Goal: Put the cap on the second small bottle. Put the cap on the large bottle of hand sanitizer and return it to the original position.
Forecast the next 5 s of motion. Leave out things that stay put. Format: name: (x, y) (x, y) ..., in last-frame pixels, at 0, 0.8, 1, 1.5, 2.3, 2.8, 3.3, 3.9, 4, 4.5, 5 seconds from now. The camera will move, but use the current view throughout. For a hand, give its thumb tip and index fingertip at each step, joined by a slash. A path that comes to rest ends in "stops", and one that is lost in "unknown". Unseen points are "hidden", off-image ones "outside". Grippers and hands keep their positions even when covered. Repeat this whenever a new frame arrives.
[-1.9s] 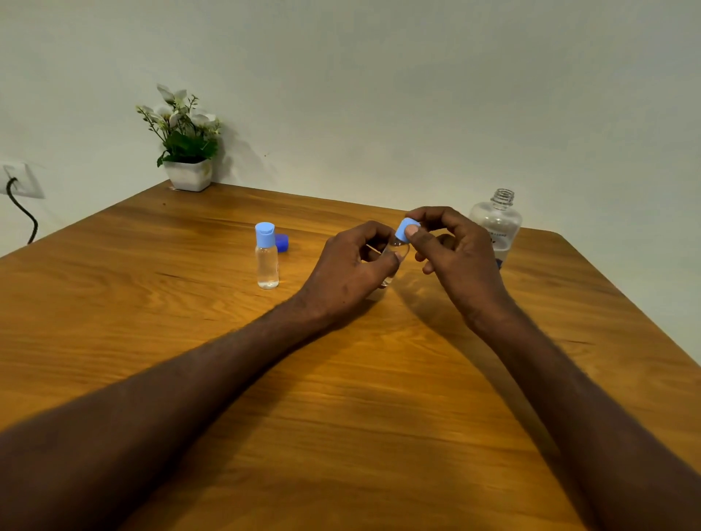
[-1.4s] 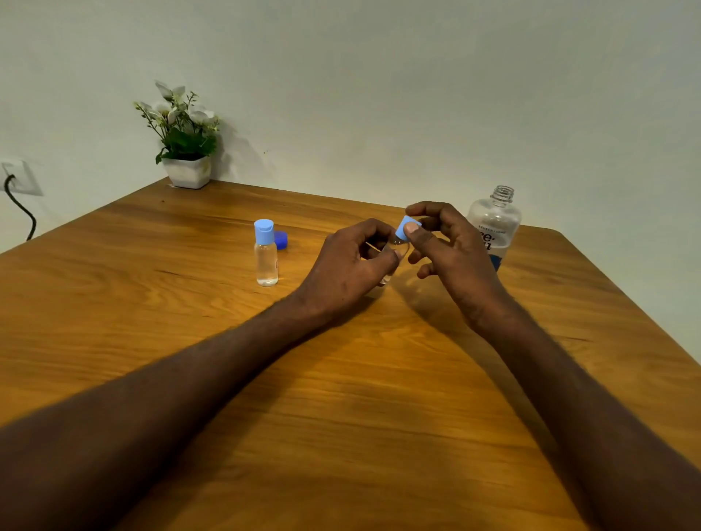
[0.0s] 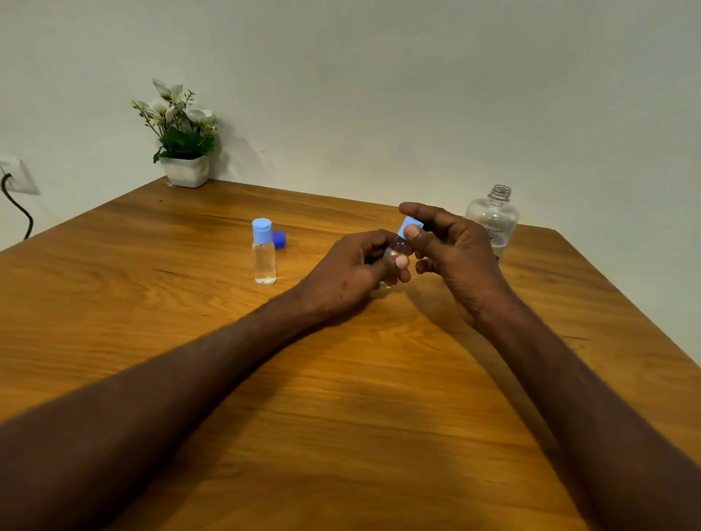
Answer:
small clear bottle: (395, 256) (395, 256) (393, 255) (392, 261) (388, 270) (392, 265) stops
light blue cap: (411, 228) (411, 229) (410, 227) (409, 230) hidden hidden (397, 243) stops
dark blue cap: (278, 239) (278, 239) (278, 239) (278, 239) (278, 239) (278, 239) (311, 208) (357, 165) (411, 147) (477, 165) (533, 180)
left hand: (401, 256)/(408, 253) (401, 260)/(409, 254) (401, 260)/(408, 250) (403, 262)/(405, 263) (395, 250)/(397, 232) (270, 123)/(283, 131) (234, 228)/(233, 224) (208, 175)/(227, 154) (215, 141)/(229, 108) (511, 206)/(509, 156) (494, 252)/(459, 198)
right hand: (411, 229)/(404, 211) (410, 222)/(398, 219) (408, 221)/(403, 215) (405, 221)/(403, 218) (389, 226)/(406, 202) (386, 220)/(390, 208) (296, 249)/(270, 225) (331, 165)/(335, 153) (385, 144)/(397, 123) (602, 174)/(568, 175) (527, 183)/(547, 160)

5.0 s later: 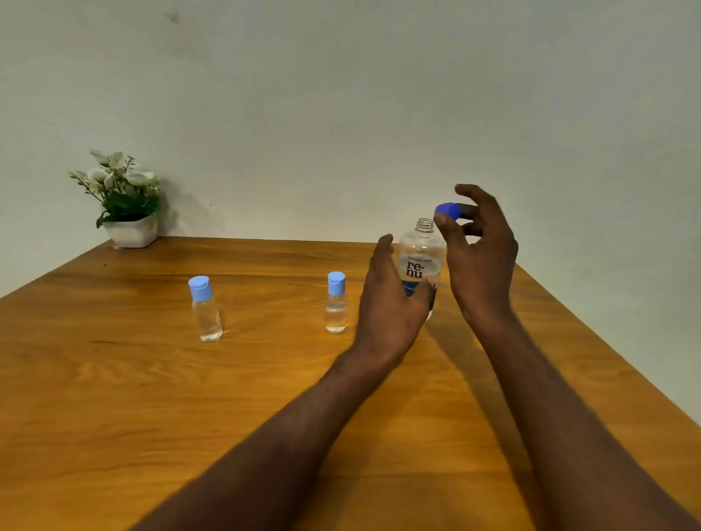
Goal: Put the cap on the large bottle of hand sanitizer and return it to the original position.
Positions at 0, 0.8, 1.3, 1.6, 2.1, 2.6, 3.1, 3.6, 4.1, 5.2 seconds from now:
dark blue cap: (447, 212) (427, 222) stops
left hand: (428, 279)/(389, 233) (434, 300)/(404, 263) (433, 299)/(402, 264) (433, 299)/(403, 265) (433, 299)/(402, 265) (433, 300)/(404, 267) (432, 300)/(403, 266) (432, 300)/(405, 267) (433, 300)/(405, 267) (390, 277)/(389, 254)
right hand: (442, 215)/(456, 193) (440, 222)/(431, 196) (444, 224)/(435, 210) (437, 225)/(432, 211) (432, 224)/(433, 208) (422, 225)/(429, 213) (415, 223)/(429, 212) (425, 221)/(427, 209) (425, 222)/(426, 211) (422, 253)/(422, 233)

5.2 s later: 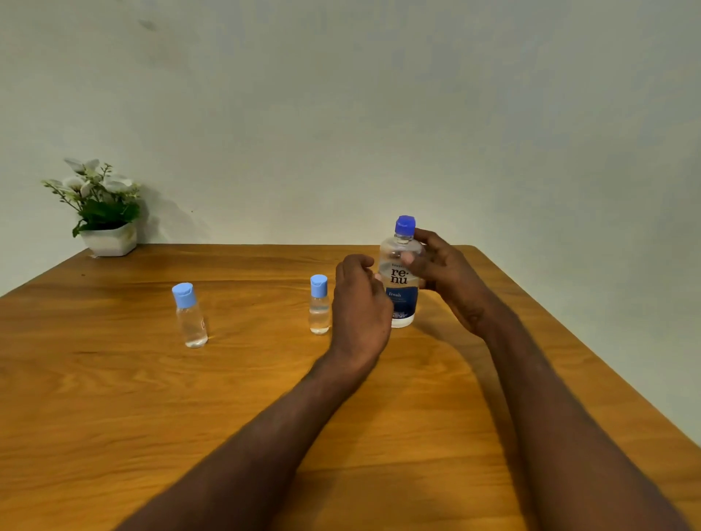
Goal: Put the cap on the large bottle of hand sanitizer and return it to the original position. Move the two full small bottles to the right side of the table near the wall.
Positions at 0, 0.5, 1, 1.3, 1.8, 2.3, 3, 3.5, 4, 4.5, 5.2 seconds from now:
small clear bottle: (319, 305) (319, 305) (319, 305) (319, 305) (319, 305) (319, 305) (319, 305) (319, 305) (319, 305) (319, 305) (382, 266)
light blue cap: (319, 286) (319, 286) (319, 286) (319, 286) (319, 286) (319, 286) (319, 286) (319, 286) (319, 286) (319, 286) (388, 248)
large clear bottle with blue label: (400, 278) (404, 275) (405, 239) (373, 186) (209, 186) (188, 230) (173, 219) stops
dark blue cap: (405, 226) (408, 223) (412, 179) (382, 110) (214, 128) (184, 188) (167, 180) stops
left hand: (371, 277)/(369, 256) (375, 273)/(375, 253) (323, 246)/(332, 216) (163, 220)/(175, 199) (133, 282)/(136, 269) (150, 280)/(146, 280) (151, 277)/(147, 275) (150, 276)/(146, 274) (151, 287)/(163, 286) (183, 276)/(200, 258) (345, 311)/(338, 287)
right hand: (400, 254)/(400, 234) (395, 278)/(405, 240) (390, 236)/(413, 204) (356, 175)/(385, 151) (189, 180)/(226, 159) (169, 232)/(196, 209) (156, 221)/(186, 202) (171, 206)/(197, 199) (221, 228)/(212, 209) (311, 305)/(346, 265) (374, 268)/(385, 258)

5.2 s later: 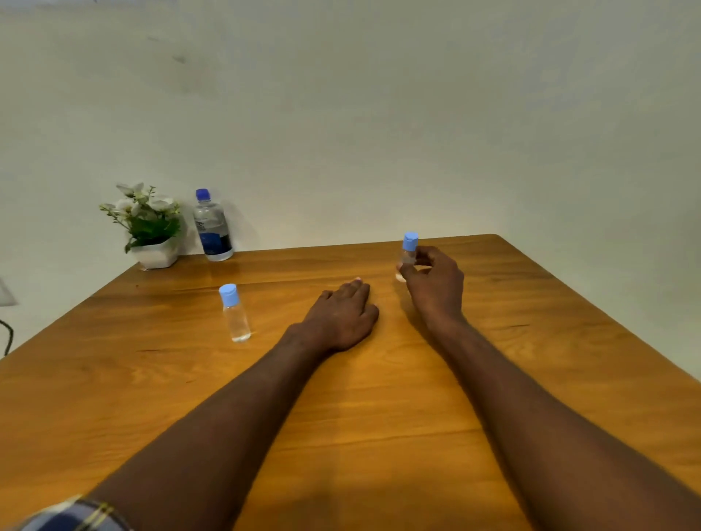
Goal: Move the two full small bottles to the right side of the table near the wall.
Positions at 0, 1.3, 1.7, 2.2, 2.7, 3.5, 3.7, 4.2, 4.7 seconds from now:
small clear bottle: (406, 258) (447, 222) stops
light blue cap: (411, 241) (449, 211) stops
small clear bottle with light blue cap: (234, 313) (234, 313) (234, 313) (234, 313) (236, 313) (417, 238) (476, 233) (467, 227) (462, 223)
left hand: (374, 303)/(365, 282) (420, 252)/(412, 240) (399, 255)/(398, 241) (179, 287)/(194, 276) (220, 325)/(217, 323) (373, 269)/(370, 254) (417, 262)/(414, 252) stops
right hand: (399, 261)/(408, 250) (447, 231)/(466, 217) (441, 237)/(433, 230) (254, 301)/(271, 277) (218, 325)/(241, 302) (410, 244)/(425, 222) (474, 238)/(483, 221) (467, 230)/(472, 214) (472, 234)/(474, 226)

